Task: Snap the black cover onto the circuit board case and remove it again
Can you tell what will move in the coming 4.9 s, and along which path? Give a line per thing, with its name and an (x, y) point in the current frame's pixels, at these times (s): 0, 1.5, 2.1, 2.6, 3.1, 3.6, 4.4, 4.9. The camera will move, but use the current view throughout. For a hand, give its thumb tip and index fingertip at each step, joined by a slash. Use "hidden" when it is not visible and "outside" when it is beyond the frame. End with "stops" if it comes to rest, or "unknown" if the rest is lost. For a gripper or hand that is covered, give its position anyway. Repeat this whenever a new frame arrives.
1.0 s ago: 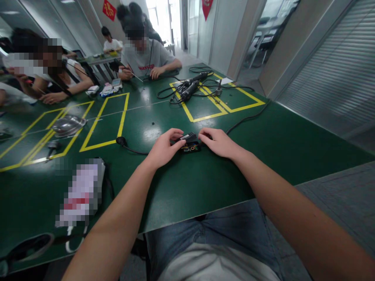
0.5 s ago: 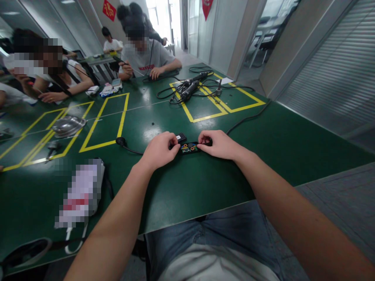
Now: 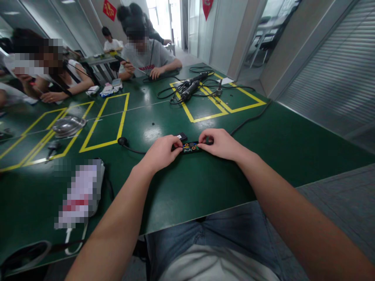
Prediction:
black plastic cover with white label: (181, 137) (177, 138) (189, 146) (189, 146) (189, 146) (177, 138) (181, 136) (181, 136)
left hand: (179, 149)/(181, 150) (175, 142)/(179, 138) (186, 150)/(193, 144) (187, 151)/(193, 143) (187, 151)/(192, 144) (174, 142)/(175, 138) (181, 149)/(180, 150) (177, 148)/(182, 149)

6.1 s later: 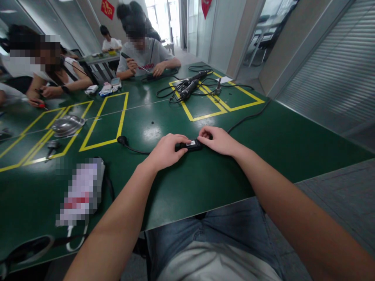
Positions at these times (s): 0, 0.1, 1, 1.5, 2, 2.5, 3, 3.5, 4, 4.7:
black plastic cover with white label: (189, 144) (189, 145) (183, 134) (179, 138) (182, 136) (182, 136) (182, 136) (182, 136) (177, 136) (188, 144)
left hand: (185, 150)/(193, 145) (185, 150)/(193, 145) (178, 140)/(182, 133) (175, 140)/(177, 139) (179, 148)/(180, 149) (179, 148)/(180, 150) (175, 147)/(180, 147) (176, 147)/(179, 150) (173, 140)/(176, 133) (184, 148)/(189, 144)

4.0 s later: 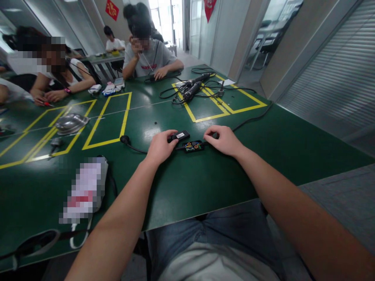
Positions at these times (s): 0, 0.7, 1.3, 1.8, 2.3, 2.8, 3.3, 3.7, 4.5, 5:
black plastic cover with white label: (179, 137) (190, 145) (190, 144) (182, 138) (185, 137) (185, 137) (185, 137) (179, 137) (191, 144) (182, 133)
left hand: (176, 141)/(178, 134) (186, 148)/(191, 145) (188, 150)/(191, 141) (178, 141)/(178, 141) (183, 146)/(183, 148) (178, 145)/(182, 145) (178, 144)/(181, 143) (177, 140)/(180, 132) (189, 149)/(193, 141) (180, 139)/(178, 138)

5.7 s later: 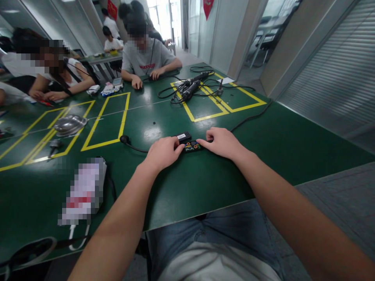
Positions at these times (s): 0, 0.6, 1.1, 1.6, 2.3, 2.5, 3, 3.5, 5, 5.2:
black plastic cover with white label: (183, 137) (183, 137) (183, 137) (183, 137) (188, 144) (188, 144) (177, 134) stops
left hand: (181, 146)/(178, 150) (176, 142)/(177, 147) (176, 143)/(176, 147) (176, 139)/(181, 136) (187, 150)/(192, 142) (187, 150)/(192, 142) (176, 138)/(174, 135) (177, 141)/(174, 146) (180, 144)/(176, 151) (181, 144)/(176, 151)
right hand: (195, 141)/(208, 144) (202, 135)/(211, 141) (200, 137)/(208, 143) (200, 137)/(201, 142) (195, 136)/(198, 143) (194, 138)/(197, 143) (199, 137)/(202, 144) stops

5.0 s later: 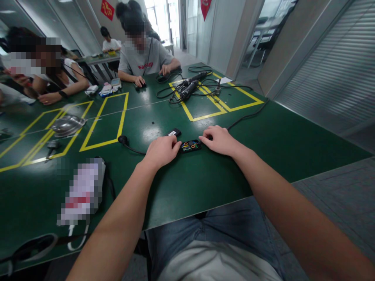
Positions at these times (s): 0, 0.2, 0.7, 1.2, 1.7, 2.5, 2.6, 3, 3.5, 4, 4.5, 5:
black plastic cover with white label: (174, 134) (174, 134) (173, 135) (188, 144) (188, 145) (178, 137) (178, 136) (178, 136) (178, 136) (178, 136) (186, 140) (189, 145)
left hand: (179, 143)/(175, 150) (179, 143)/(175, 150) (172, 139)/(172, 130) (185, 150)/(189, 140) (185, 151)/(188, 141) (176, 143)/(173, 147) (179, 146)/(174, 152) (180, 147)/(175, 152) (175, 145)/(174, 152) (176, 144)/(175, 141) (183, 145)/(187, 135) (186, 150)/(191, 140)

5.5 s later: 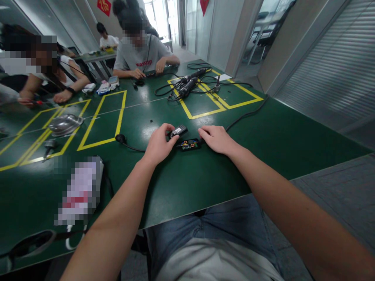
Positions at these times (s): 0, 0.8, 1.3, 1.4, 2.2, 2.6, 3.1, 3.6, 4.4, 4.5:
black plastic cover with white label: (177, 133) (177, 133) (177, 133) (177, 133) (174, 134) (187, 138) (188, 142) (189, 142) (178, 135) (178, 135)
left hand: (176, 137)/(175, 131) (177, 141)/(172, 143) (176, 138)/(173, 142) (175, 137)/(173, 141) (174, 139)/(171, 132) (184, 143)/(186, 135) (186, 148)/(189, 139) (187, 147)/(190, 138) (174, 140)/(169, 148) (175, 140)/(168, 147)

